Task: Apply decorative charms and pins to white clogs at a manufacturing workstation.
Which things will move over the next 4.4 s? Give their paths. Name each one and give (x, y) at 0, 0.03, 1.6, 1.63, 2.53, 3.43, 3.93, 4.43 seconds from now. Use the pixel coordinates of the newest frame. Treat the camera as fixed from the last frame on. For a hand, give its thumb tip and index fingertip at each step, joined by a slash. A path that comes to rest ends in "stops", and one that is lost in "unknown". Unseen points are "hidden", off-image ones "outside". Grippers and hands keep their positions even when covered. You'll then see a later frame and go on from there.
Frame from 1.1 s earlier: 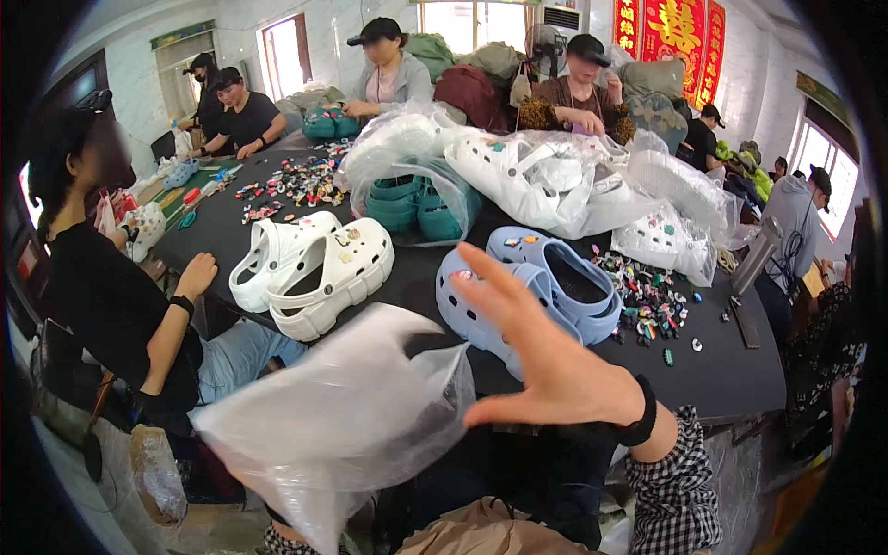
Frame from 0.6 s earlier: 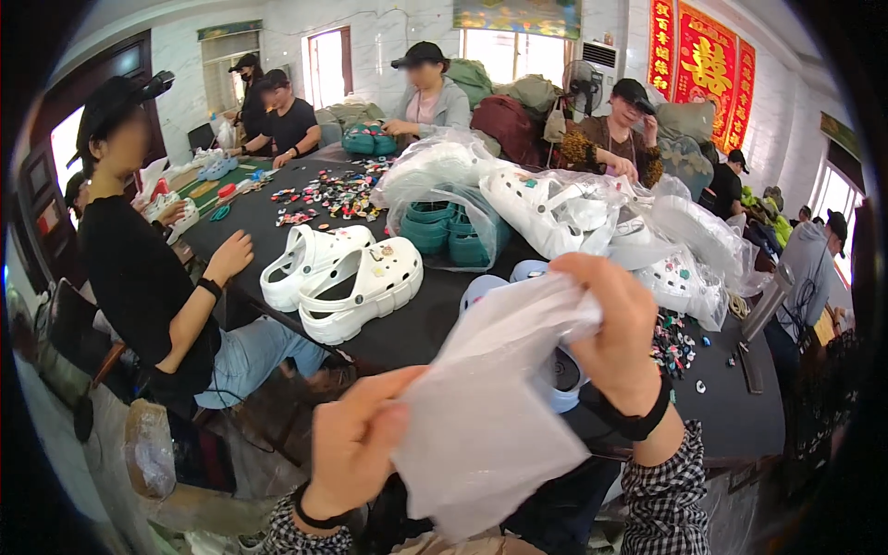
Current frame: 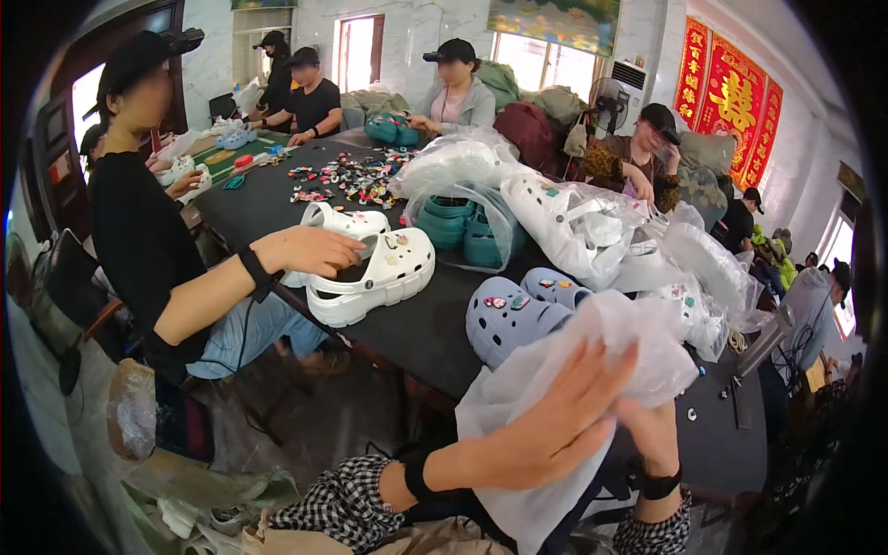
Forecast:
translucent white plastic bag: (562, 395) (567, 401) (571, 383) (568, 382) (564, 397) (560, 384) (489, 399) (461, 420)
light blue clog with pink and red charms: (513, 327) (513, 327) (523, 338) (522, 337) (522, 339) (525, 337) (510, 357) (488, 367)
light blue clog with yellow charm: (558, 291) (558, 291) (558, 291) (558, 291) (558, 291) (576, 313) (597, 364) (611, 380)
left hand: (601, 436)/(620, 354) (604, 442)/(630, 361) (551, 427)/(554, 392) (551, 426)/(552, 392) (562, 431)/(570, 394) (529, 423)/(537, 398) (431, 395)/(457, 381) (465, 370)/(475, 336)
right hand: (618, 405)/(623, 353) (609, 405)/(622, 354) (586, 377)/(577, 348) (576, 378)/(565, 352) (546, 358)/(543, 343) (624, 389)/(620, 358) (536, 472)/(542, 449) (528, 480)/(534, 460)

